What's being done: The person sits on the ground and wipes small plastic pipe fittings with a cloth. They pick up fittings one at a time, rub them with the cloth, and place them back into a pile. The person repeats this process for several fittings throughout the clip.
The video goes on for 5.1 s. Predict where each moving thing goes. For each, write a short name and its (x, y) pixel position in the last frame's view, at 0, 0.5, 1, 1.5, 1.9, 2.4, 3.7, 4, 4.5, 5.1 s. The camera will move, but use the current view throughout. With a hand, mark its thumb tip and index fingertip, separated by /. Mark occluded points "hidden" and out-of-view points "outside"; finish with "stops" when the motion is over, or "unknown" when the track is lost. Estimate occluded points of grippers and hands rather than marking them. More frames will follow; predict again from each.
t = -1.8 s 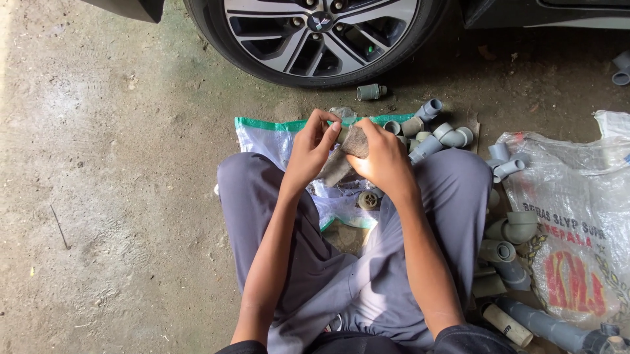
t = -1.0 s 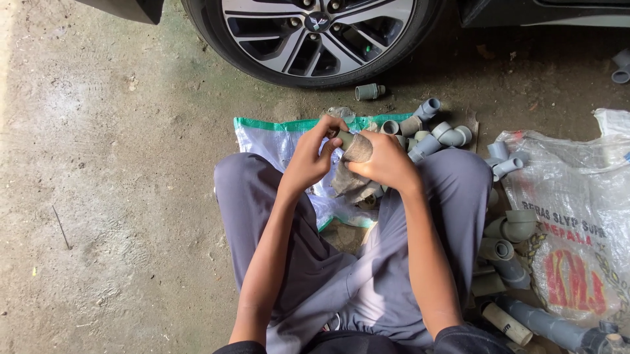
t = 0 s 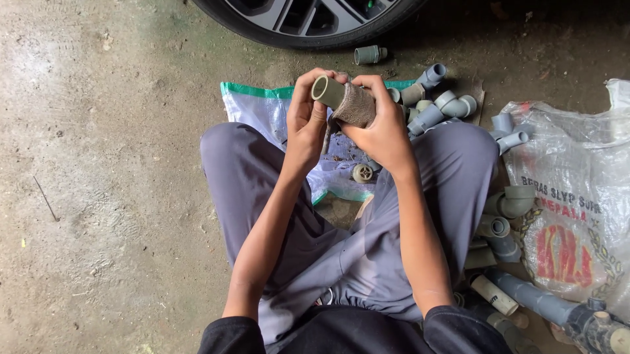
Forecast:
olive-green plastic pipe coupling: (337, 96) (311, 91) (315, 97) (308, 105) (315, 106) (315, 109) (324, 117) (346, 110) (352, 102) (363, 99)
grey-brown wiping cloth: (354, 108) (340, 113) (378, 94) (357, 108) (358, 100) (344, 93) (351, 128) (368, 116) (356, 132) (374, 122)
left hand: (320, 100)/(330, 73) (291, 96)/(301, 69) (324, 103)/(313, 79) (324, 112)/(310, 85) (328, 113)/(314, 80) (332, 107)/(312, 80) (339, 120)/(304, 77) (338, 110)/(329, 68) (327, 109)/(349, 89) (352, 117)/(347, 85)
right hand: (344, 123)/(354, 85) (341, 128)/(346, 98) (380, 105)/(389, 74) (367, 114)/(364, 82) (374, 101)/(374, 60) (355, 97)/(358, 60) (343, 130)/(340, 104) (372, 117)/(372, 95) (378, 82)/(363, 92) (394, 80)/(378, 89)

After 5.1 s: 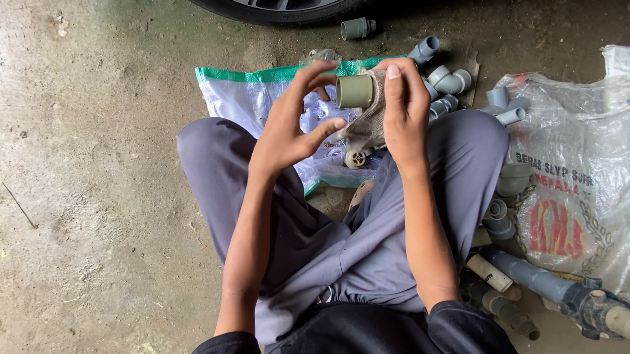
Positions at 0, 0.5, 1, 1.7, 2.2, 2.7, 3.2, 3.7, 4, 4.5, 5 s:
olive-green plastic pipe coupling: (358, 91) (359, 97) (362, 88) (349, 78) (317, 50) (349, 104) (358, 75) (357, 78) (369, 90) (373, 131) (349, 113)
grey-brown wiping cloth: (372, 118) (370, 125) (391, 110) (367, 115) (369, 114) (396, 97) (416, 98) (352, 146) (376, 144) (413, 137) (419, 158)
left hand: (347, 116)/(339, 77) (349, 122)/(341, 74) (341, 105)/(332, 77) (341, 106)/(319, 86) (301, 87)/(299, 81) (316, 117)/(322, 110) (344, 103)/(327, 87) (350, 114)/(335, 96) (355, 118)/(348, 104) (355, 138)/(352, 143) (329, 131)/(325, 130)
right hand: (394, 69)/(375, 79) (395, 74)/(378, 82) (424, 76)/(415, 71) (369, 89)/(363, 80) (364, 98)/(361, 87) (402, 74)/(400, 63) (426, 81)/(431, 66) (359, 97)/(353, 94) (408, 79)/(406, 74) (385, 118)/(387, 115) (411, 124)/(405, 121)

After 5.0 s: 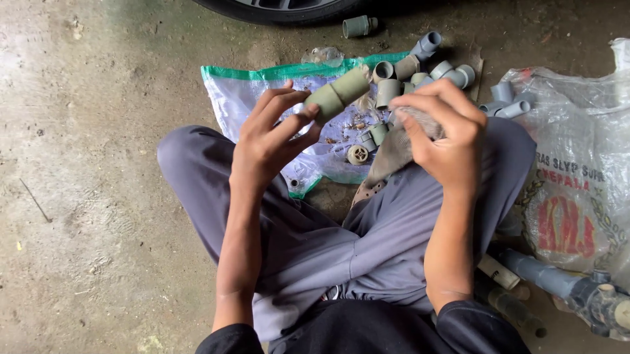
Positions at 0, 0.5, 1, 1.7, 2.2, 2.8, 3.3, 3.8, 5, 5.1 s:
olive-green plastic pipe coupling: (337, 94) (334, 67) (330, 75) (396, 156) outside outside outside hidden hidden hidden
grey-brown wiping cloth: (406, 139) (393, 101) (345, 107) (316, 121) (324, 151) (372, 162) (376, 157) (381, 150) (351, 102) (358, 91)
left hand: (318, 113)/(313, 112) (323, 93)/(318, 89) (323, 87)/(322, 78) (295, 125)/(304, 130) (341, 107)/(343, 113) (384, 141)/(395, 134) unknown
right hand: (397, 105)/(391, 102) (389, 80)/(385, 84) (356, 84)/(354, 62) (406, 173)/(416, 139) outside outside outside outside (355, 119)/(361, 94) (367, 101)/(382, 79)

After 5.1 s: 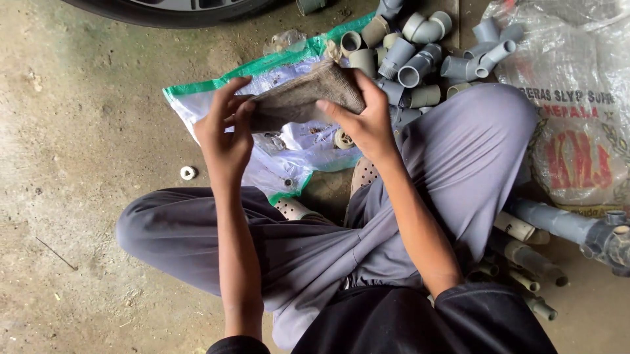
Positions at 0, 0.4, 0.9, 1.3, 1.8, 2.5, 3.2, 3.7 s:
grey-brown wiping cloth: (305, 97) (352, 92) (297, 92) (290, 115) (295, 138) (302, 132) (257, 82) (265, 80)
left hand: (249, 100)/(250, 77) (288, 104)/(306, 93) (276, 92)/(277, 72) (278, 101)/(281, 92) (246, 110)/(247, 100) (261, 89)/(266, 85) (200, 44)/(209, 55) (207, 30)/(218, 39)
right hand: (319, 104)/(329, 75) (354, 110)/(376, 52) (312, 109)/outside (315, 113)/(315, 69) (332, 143)/(312, 113) (327, 103)/(350, 116) (278, 77)/(290, 75) (285, 72)/(290, 61)

